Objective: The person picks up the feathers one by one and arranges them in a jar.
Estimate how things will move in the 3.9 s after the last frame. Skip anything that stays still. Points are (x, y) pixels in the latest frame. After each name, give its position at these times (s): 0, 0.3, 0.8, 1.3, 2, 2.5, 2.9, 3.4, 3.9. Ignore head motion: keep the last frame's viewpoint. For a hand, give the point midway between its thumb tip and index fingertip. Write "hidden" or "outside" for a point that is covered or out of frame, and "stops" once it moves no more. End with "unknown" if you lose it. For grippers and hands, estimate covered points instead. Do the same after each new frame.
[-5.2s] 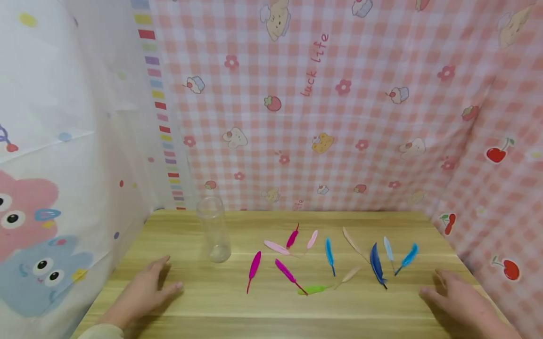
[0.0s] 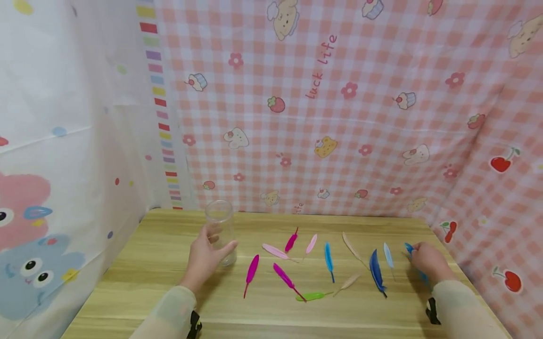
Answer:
bright blue feather: (411, 250) (399, 247) (314, 194) (238, 178) (218, 243) stops
dark blue feather: (377, 272) (377, 272) (377, 272) (377, 272) (377, 272) (377, 272) (377, 272) (376, 276) (372, 258)
right hand: (405, 249) (390, 228) (322, 181) (249, 166) (289, 218) (372, 246) (367, 253) (368, 253) (365, 235)

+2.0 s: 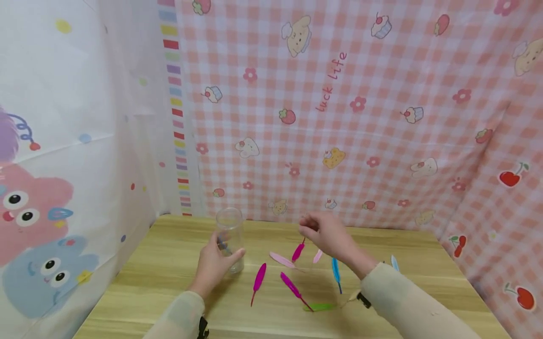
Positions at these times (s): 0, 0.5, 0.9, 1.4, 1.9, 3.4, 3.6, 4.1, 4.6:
dark blue feather: (385, 285) (385, 285) (385, 285) (384, 287) (380, 269) (236, 206) (235, 208) (235, 218) (227, 250)
right hand: (298, 225) (380, 256) (374, 263) (376, 263) (373, 246) (246, 191) (244, 195) (240, 201) (244, 206)

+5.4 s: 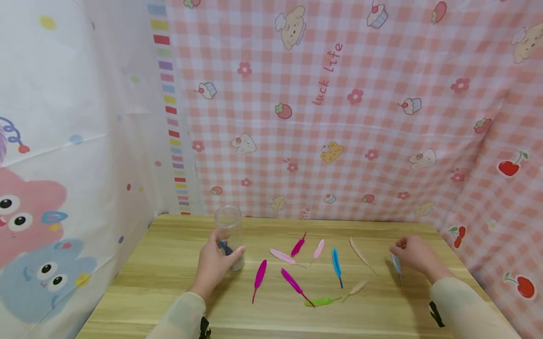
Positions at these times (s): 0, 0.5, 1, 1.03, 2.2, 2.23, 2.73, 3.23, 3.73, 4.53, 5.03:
pale blue feather: (397, 266) (391, 260) (381, 248) (381, 244) (234, 205) (233, 206) (236, 220) (231, 216) hidden hidden hidden
beige feather: (359, 252) (359, 252) (359, 252) (359, 252) (359, 252) (359, 252) (359, 252) (359, 252) (359, 252) (359, 252) (351, 243)
right hand: (384, 244) (386, 257) (374, 241) (374, 241) (239, 194) (238, 195) (244, 202) (238, 204) (259, 219) (354, 245) (349, 246)

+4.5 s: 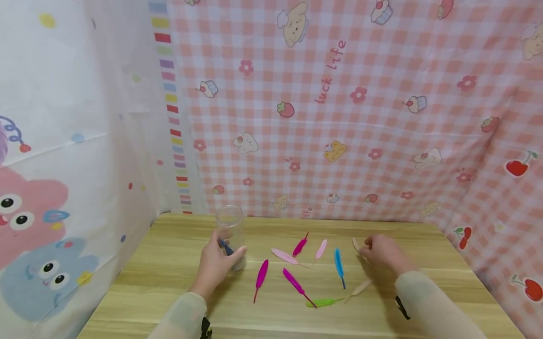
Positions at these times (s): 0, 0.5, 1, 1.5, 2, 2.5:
beige feather: (359, 250) (354, 245) (351, 236) (268, 195) (230, 218) hidden
right hand: (357, 245) (351, 246) (348, 236) (277, 188) (244, 199) (309, 235)

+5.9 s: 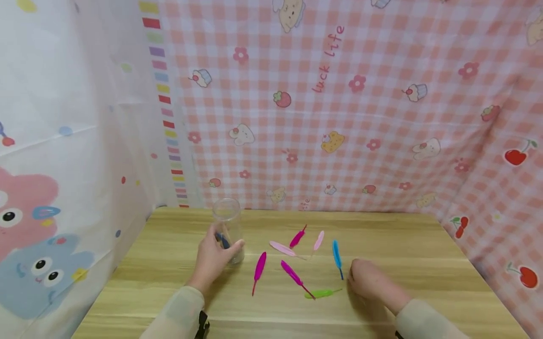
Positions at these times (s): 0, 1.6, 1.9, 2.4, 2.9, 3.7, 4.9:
beige feather: (350, 280) (337, 265) (268, 198) (233, 212) hidden hidden hidden
right hand: (346, 274) (325, 245) (270, 194) (246, 197) (337, 241) (322, 233) (268, 214)

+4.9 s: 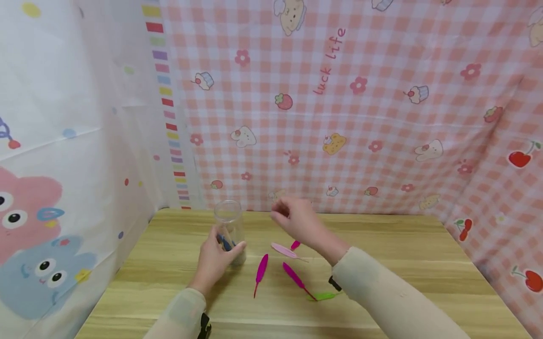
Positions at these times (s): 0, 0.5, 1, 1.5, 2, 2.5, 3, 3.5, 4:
magenta feather: (294, 277) (290, 270) (284, 265) (254, 189) (225, 215) (222, 234) stops
lime green feather: (324, 296) (324, 296) (324, 296) (324, 296) (324, 296) (324, 296) (324, 296) (309, 291) (282, 236)
right hand: (270, 216) (288, 268) (284, 255) (254, 185) (238, 195) (282, 256) (309, 295) (306, 287) (277, 223)

